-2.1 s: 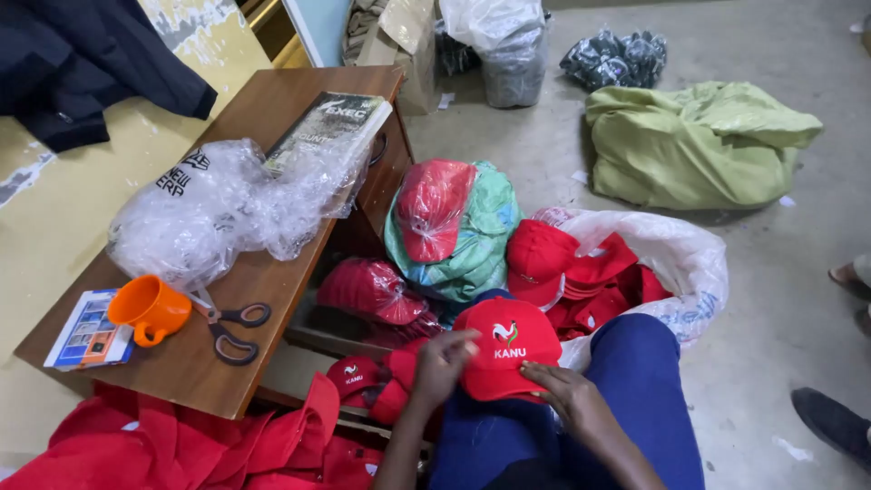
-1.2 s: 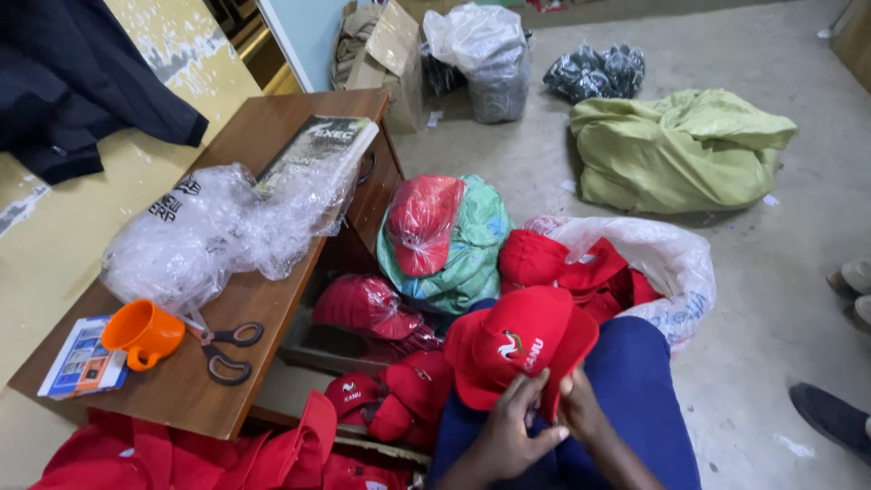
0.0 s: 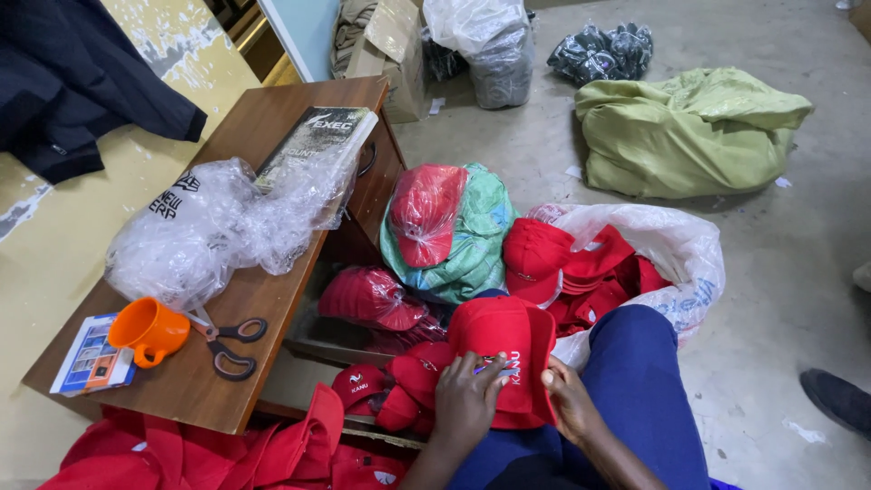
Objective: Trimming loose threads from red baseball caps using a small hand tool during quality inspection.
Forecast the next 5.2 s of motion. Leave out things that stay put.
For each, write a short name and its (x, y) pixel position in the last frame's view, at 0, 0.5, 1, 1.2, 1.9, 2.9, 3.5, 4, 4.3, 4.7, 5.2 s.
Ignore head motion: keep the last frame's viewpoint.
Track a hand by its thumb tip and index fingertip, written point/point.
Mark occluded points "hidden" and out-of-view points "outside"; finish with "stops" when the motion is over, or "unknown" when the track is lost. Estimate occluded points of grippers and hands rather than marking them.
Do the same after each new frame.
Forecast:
right hand: (542, 374)/(517, 352) (542, 377)/(517, 353) (543, 378)/(520, 356) (543, 380)/(517, 357) (547, 362)/(521, 349) (546, 364)/(522, 353) (557, 354)/(525, 347) (547, 363)/(519, 338) (548, 365)/(521, 336) (545, 364)/(519, 338) (541, 365)/(520, 341)

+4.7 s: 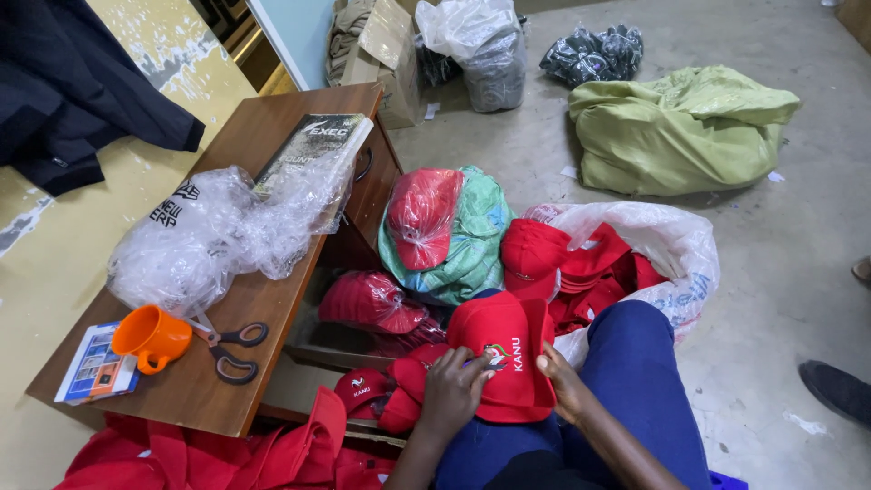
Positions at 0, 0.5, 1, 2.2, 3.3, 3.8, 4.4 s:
left hand: (490, 372)/(491, 353) (490, 366)/(494, 357) (489, 366)/(493, 354) (476, 368)/(480, 345) stops
right hand: (540, 358)/(515, 334) (536, 360)/(516, 337) (529, 363)/(515, 342) (540, 358)/(506, 336) (550, 364)/(510, 337) stops

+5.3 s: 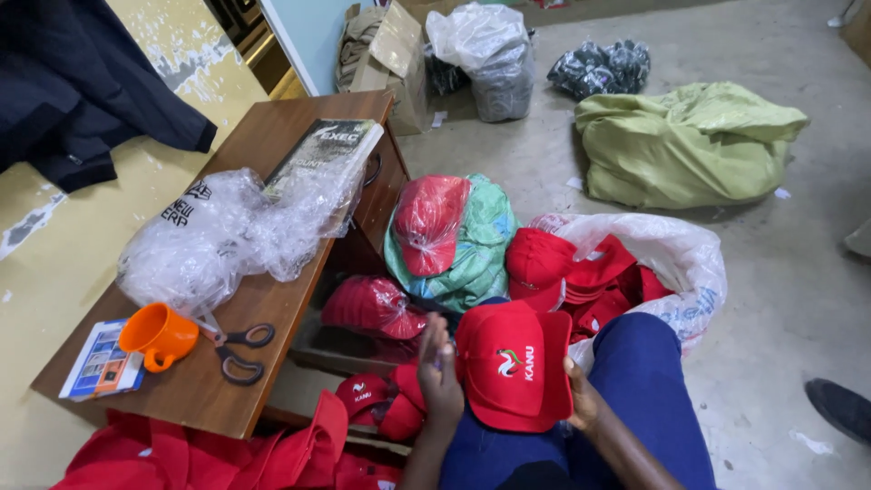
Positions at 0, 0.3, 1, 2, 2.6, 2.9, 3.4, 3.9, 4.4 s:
small thread snips: (441, 357) (456, 357) (488, 383) (491, 377) stops
left hand: (443, 346)/(443, 323) (468, 356)/(467, 340) (495, 384)/(489, 350) stops
right hand: (566, 359)/(531, 351) (573, 365)/(537, 354) (562, 391)/(524, 352) stops

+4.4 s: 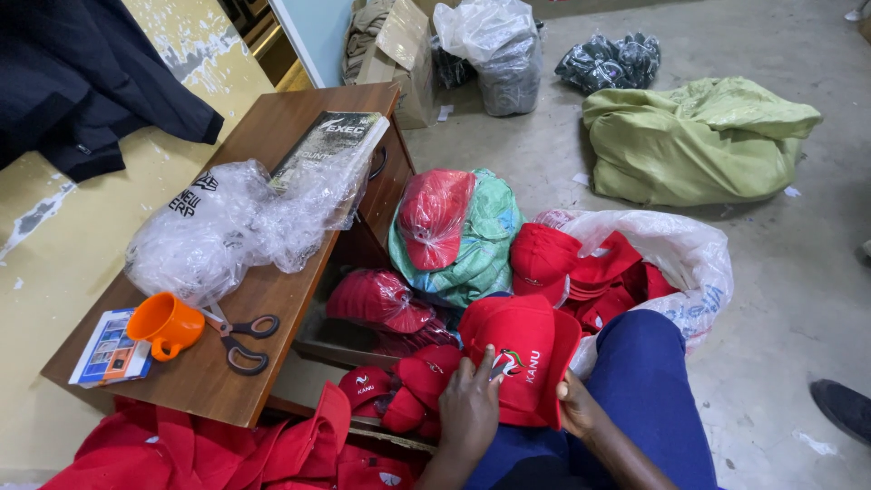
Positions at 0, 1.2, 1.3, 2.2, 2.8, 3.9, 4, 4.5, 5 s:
red KANU baseball cap: (519, 358) (521, 357) (521, 356) (519, 357) (516, 344) (442, 337) stops
red KANU baseball cap: hidden hidden hidden hidden hidden (509, 343) (513, 343) (515, 350) (508, 381)
left hand: (498, 380)/(489, 346) (492, 375)/(490, 346) (490, 379)/(487, 347) (495, 375)/(488, 347) (556, 411)/(520, 355) (448, 341)/(458, 338) (466, 340)/(476, 335) (493, 304)/(490, 313) (467, 342)/(468, 332)
right hand: (558, 388)/(524, 352) (560, 388)/(524, 351) (558, 389)/(524, 351) (558, 390)/(525, 351) (538, 371)/(533, 342) (523, 391)/(509, 371) (529, 389)/(514, 371) (541, 386)/(514, 378) (531, 409)/(516, 405)

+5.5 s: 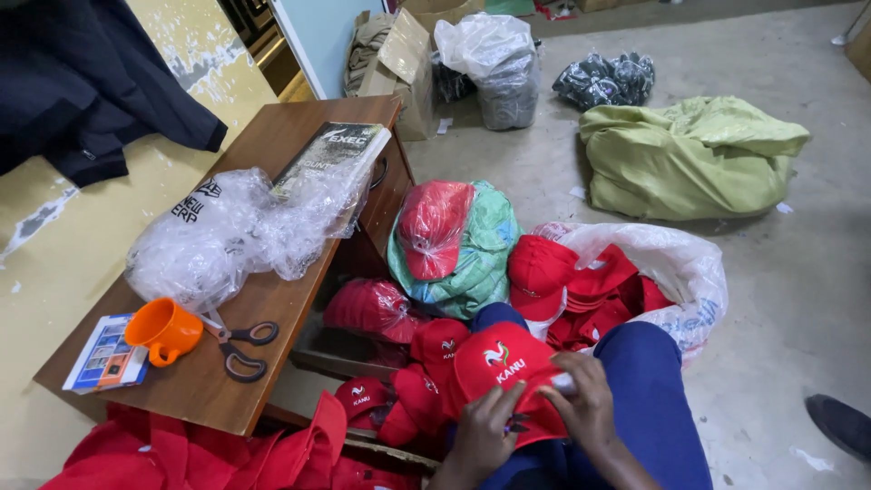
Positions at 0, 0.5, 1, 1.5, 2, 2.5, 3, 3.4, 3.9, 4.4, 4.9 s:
red KANU baseball cap: (506, 370) (518, 340) (514, 321) (533, 347) (533, 354) stops
red KANU baseball cap: (533, 433) (509, 441) stops
small thread snips: (514, 423) hidden hidden hidden hidden (498, 372) (500, 372) stops
left hand: (514, 425)/(522, 379) (511, 404)/(516, 373) (493, 380)/(486, 361) (541, 420)/(534, 389) (511, 391)/(516, 359) (496, 379)/(491, 348) (496, 381)/(494, 350) (497, 381)/(494, 350) (495, 378)/(494, 350) stops
right hand: (537, 389)/(553, 363) (531, 374)/(516, 355) (557, 359)/(584, 342) (592, 382)/(530, 360) (576, 377)/(539, 348) (562, 398)/(528, 355) (563, 396)/(530, 354) (560, 397)/(528, 356) stops

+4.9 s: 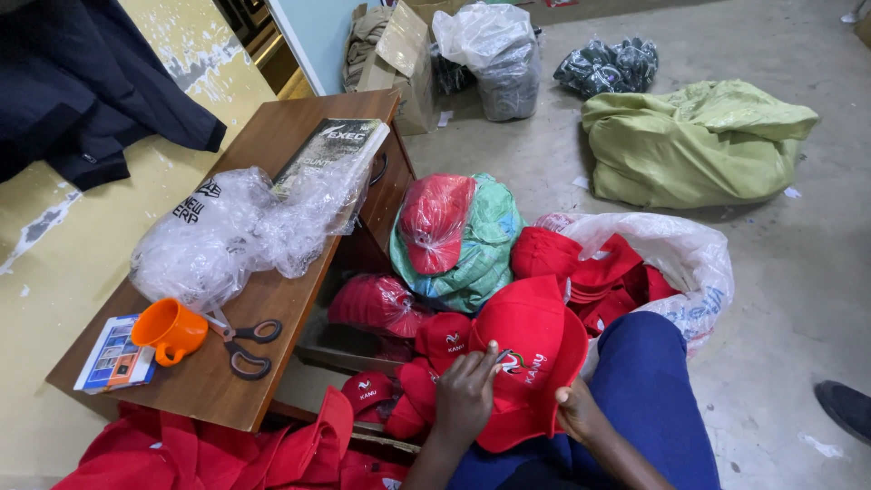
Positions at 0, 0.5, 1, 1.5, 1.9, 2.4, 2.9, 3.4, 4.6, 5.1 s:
left hand: (495, 368)/(495, 343) (496, 371)/(495, 344) (494, 370)/(495, 344) (492, 375)/(492, 346) (491, 373)/(495, 347) (489, 371)/(493, 345) (497, 371)/(495, 343) (503, 382)/(507, 360) stops
right hand: (560, 394)/(531, 349) (561, 394)/(533, 348) (562, 394)/(532, 352) (558, 394)/(529, 347) (558, 393)/(529, 348) (560, 391)/(530, 347) (563, 380)/(522, 341) (561, 359)/(519, 341) (559, 354)/(513, 344) (556, 352)/(511, 346)

